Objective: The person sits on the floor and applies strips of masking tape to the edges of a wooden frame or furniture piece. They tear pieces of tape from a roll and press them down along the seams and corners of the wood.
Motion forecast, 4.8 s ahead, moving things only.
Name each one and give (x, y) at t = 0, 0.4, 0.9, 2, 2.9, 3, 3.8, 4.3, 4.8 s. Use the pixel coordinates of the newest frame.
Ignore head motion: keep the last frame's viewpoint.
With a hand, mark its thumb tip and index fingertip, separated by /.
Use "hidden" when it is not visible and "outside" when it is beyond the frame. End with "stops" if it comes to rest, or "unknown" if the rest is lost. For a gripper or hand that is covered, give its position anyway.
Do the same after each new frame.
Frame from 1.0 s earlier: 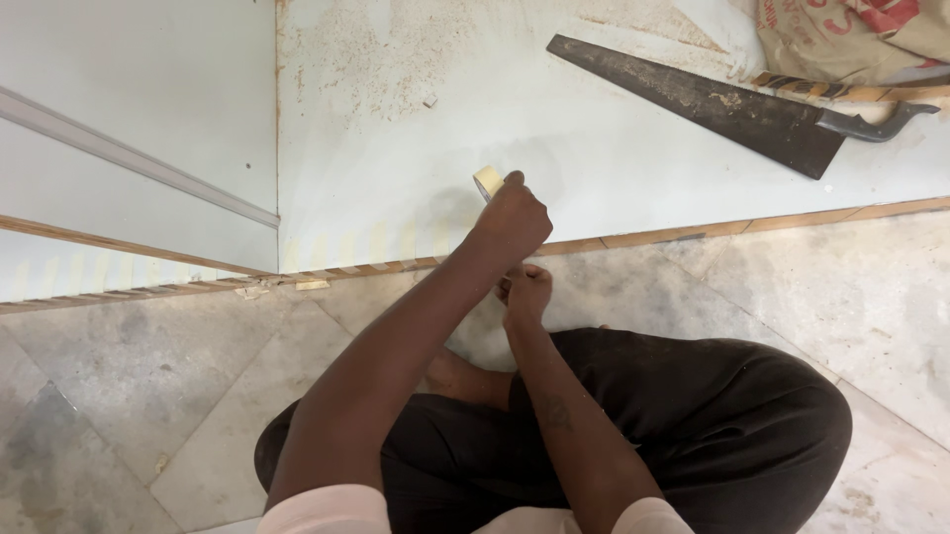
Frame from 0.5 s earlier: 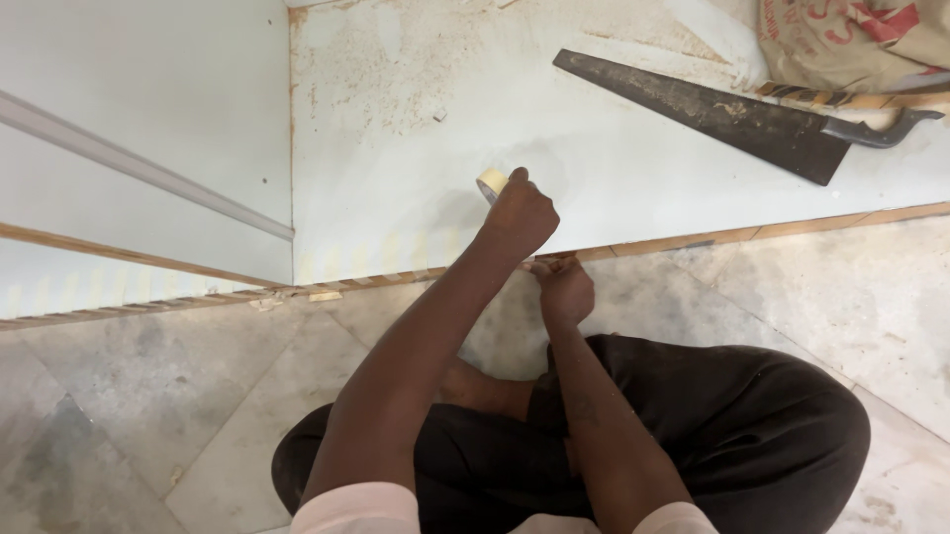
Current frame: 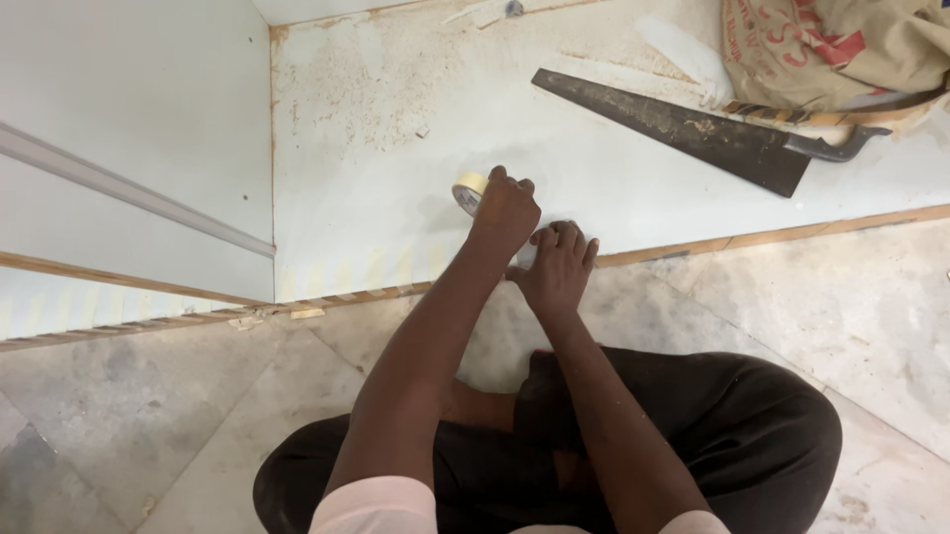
roll of masking tape: (471, 193) (470, 190) (464, 195) (430, 226) (517, 287) (498, 261) (501, 252) (507, 243) (463, 244)
left hand: (519, 220)/(514, 216) (516, 225)/(517, 221) (511, 228)/(512, 223) (445, 230)/(446, 199) (522, 314)/(540, 232) (493, 282)/(515, 208) (513, 272)/(504, 211) (517, 261)/(509, 205) (477, 253)/(471, 212)
right hand: (506, 270)/(537, 239) (512, 244)/(542, 204) (512, 231)/(534, 210) (525, 205)/(552, 184) (566, 294)/(556, 285) (545, 283)/(552, 270) (643, 253)/(694, 237) (750, 233)/(805, 200) (853, 221)/(918, 177)

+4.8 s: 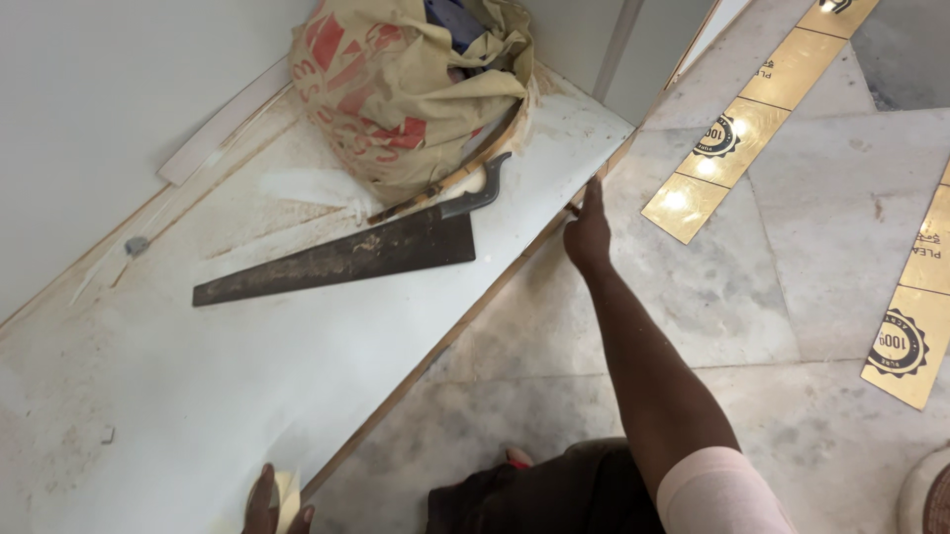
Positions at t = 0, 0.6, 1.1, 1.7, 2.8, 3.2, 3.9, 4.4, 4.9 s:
roll of masking tape: (283, 497) (297, 483) (291, 510) (258, 526) (239, 518) (227, 533) (265, 526) (395, 378) (407, 367)
left hand: (305, 492)/(271, 456) (318, 471)/(279, 437) (303, 514)/(261, 469) (265, 532)/(218, 496) (239, 529)/(188, 502) outside/(175, 525) outside/(228, 523) (344, 449)/(340, 447) (314, 468)/(317, 457)
right hand: (582, 228)/(595, 175) (625, 177)/(639, 131) (495, 290)/(491, 277) (389, 407)/(383, 390) (466, 345)/(456, 341) (383, 428)/(372, 416) outside/(318, 493) (410, 398)/(424, 395) (419, 380)/(426, 374)

